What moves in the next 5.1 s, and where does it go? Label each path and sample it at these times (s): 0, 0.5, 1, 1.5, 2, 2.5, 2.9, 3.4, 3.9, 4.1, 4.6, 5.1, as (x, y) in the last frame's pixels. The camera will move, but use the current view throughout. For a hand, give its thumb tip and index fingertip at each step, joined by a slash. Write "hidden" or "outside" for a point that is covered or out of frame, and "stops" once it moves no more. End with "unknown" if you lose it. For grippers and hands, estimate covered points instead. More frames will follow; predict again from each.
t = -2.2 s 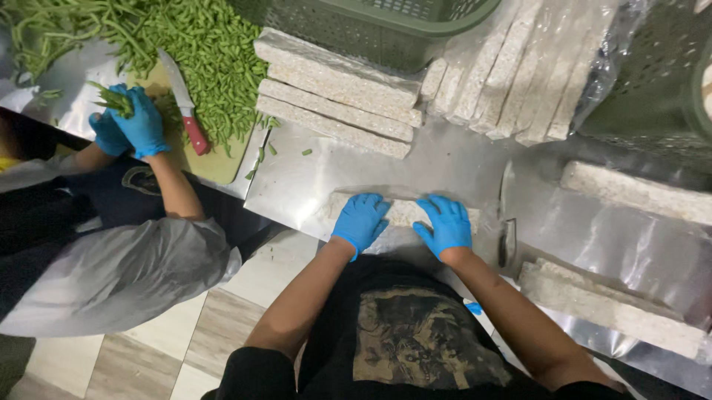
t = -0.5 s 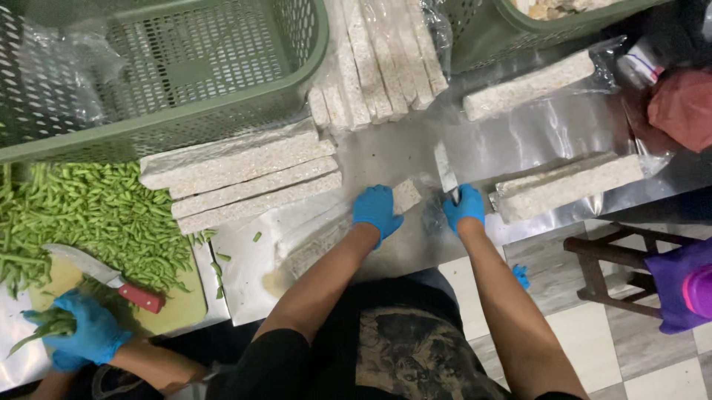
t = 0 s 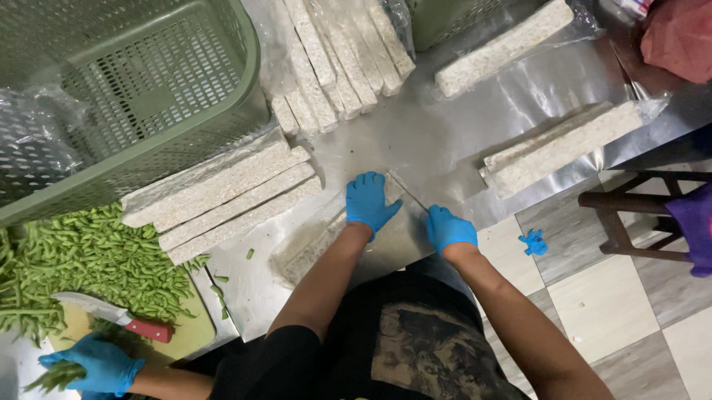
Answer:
long white tempeh block: (339, 228) (338, 230) (336, 229) (338, 229) (337, 229) (336, 231) (334, 231) (336, 231) (334, 230) (340, 230) (351, 219) (360, 209)
steel knife with metal handle: (421, 206) (415, 201) (411, 197) (407, 205) (399, 205) (393, 205) (388, 209) (384, 215) (383, 214) (377, 221) (385, 214) (388, 209)
clear plastic tempeh wrapper: (328, 230) (328, 230) (328, 230) (328, 230) (328, 230) (325, 234) (324, 233) (326, 234) (325, 232) (333, 232) (348, 218) (358, 206)
left hand: (400, 203)/(382, 177) (398, 203)/(385, 178) (386, 200)/(377, 189) (383, 199)/(378, 188) (377, 200)/(371, 190) (374, 205)/(370, 192) (371, 207)/(368, 197) (366, 210)/(362, 201) (361, 215)/(357, 203) (359, 214)/(355, 204) (365, 210)/(359, 199) (368, 204)/(363, 192)
right hand: (428, 218)/(433, 216) (425, 221)/(427, 215) (422, 213)/(422, 212) (416, 221)/(417, 217) (411, 220)/(414, 215) (408, 219)/(411, 214) (403, 224)/(405, 218) (400, 227)/(401, 223) (395, 229)/(396, 225) (392, 236)/(392, 230) (395, 227)/(397, 222) (397, 225)/(400, 218)

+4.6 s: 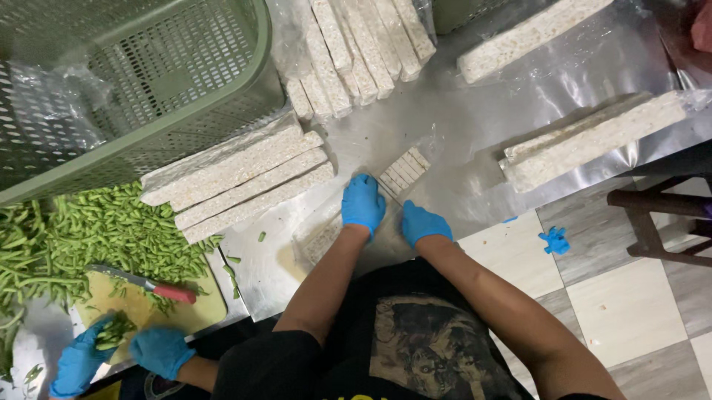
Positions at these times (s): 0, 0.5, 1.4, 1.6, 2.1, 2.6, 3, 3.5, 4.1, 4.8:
long white tempeh block: (365, 206) (374, 196) (377, 194) stops
steel knife with metal handle: (398, 201) (402, 196) (396, 201) (395, 204) (390, 202) (386, 209) (384, 212) (378, 212) (372, 215) (371, 217)
clear plastic tempeh wrapper: (360, 204) (372, 193) (374, 189) stops
left hand: (379, 197)/(373, 186) (383, 191)/(378, 179) (374, 198)/(369, 188) (374, 199)/(369, 190) (368, 202)/(362, 193) (364, 204)/(359, 196) (364, 208)/(359, 198) (357, 211)/(351, 203) (352, 216)/(346, 208) (349, 220)/(342, 211)
right hand: (409, 216)/(411, 211) (411, 214)/(415, 207) (407, 217)/(408, 212) (403, 222)/(406, 216) (398, 224)/(403, 216) (398, 222)/(400, 217) (396, 228)/(397, 224) (389, 233)/(392, 227) (386, 234)/(387, 228) (384, 236)/(383, 231)

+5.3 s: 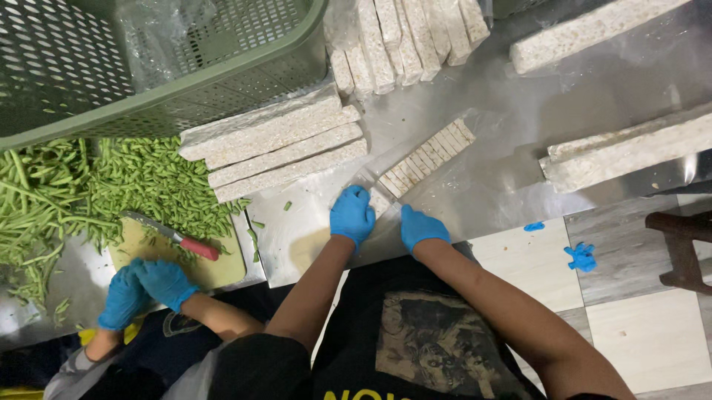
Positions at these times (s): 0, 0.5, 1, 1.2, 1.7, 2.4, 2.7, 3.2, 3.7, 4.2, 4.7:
long white tempeh block: (409, 170) (421, 164) stops
steel knife with metal handle: (398, 202) (405, 206) (402, 208) (401, 208) (398, 211) (395, 216) (394, 217) (391, 220) (391, 223) (388, 231) (415, 215)
clear plastic tempeh wrapper: (407, 167) (418, 160) stops
left hand: (370, 208)/(366, 198) (383, 202)/(379, 195) (380, 201)/(374, 194) (380, 202)/(373, 196) (376, 209)/(371, 202) (370, 217)/(367, 206) (372, 218)/(366, 204) (373, 227)/(361, 210) (370, 229)/(357, 213) (368, 226)/(354, 217) (367, 221)/(353, 217)
right hand: (409, 219)/(409, 216) (416, 219)/(416, 215) (414, 227)/(414, 221) (412, 222)/(413, 219) (410, 228)/(411, 224) (409, 238)/(408, 231) (405, 230)/(403, 224) (404, 239)/(403, 232) (403, 233)/(403, 228) (402, 242)/(400, 238) (429, 226)/(430, 220)

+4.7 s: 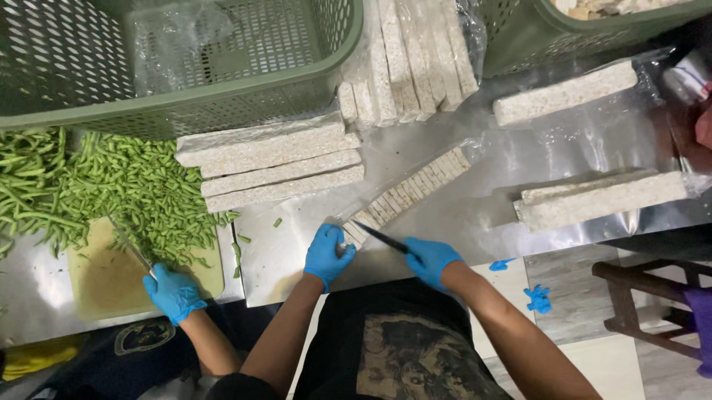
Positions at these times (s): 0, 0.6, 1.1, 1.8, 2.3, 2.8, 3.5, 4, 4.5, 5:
long white tempeh block: (406, 194) (402, 190) (385, 196) (435, 178) outside hidden hidden hidden hidden hidden
steel knife with metal handle: (397, 244) (459, 205) stops
clear plastic tempeh wrapper: (405, 190) (402, 190) (386, 200) (438, 189) outside (541, 97) (390, 120) outside outside hidden
crumpled clear plastic sheet: (176, 44) (176, 44) (176, 44) (176, 44) (176, 44) (176, 44) (176, 44) (168, 20) (176, 46) outside
left hand: (353, 246)/(339, 241) (344, 225)/(341, 224) (314, 224)/(333, 206) (343, 192)/(357, 183) outside (567, 154)/(586, 132) (407, 136)/(414, 128) (221, 30)/(211, 11) (224, 61)/(204, 70) outside
right hand: (411, 256)/(412, 250) (457, 139)/(465, 138) (443, 156)/(449, 151) (507, 176)/(507, 165) outside (549, 155)/(549, 110) (414, 149)/(400, 121) outside outside (428, 179)/(423, 174)

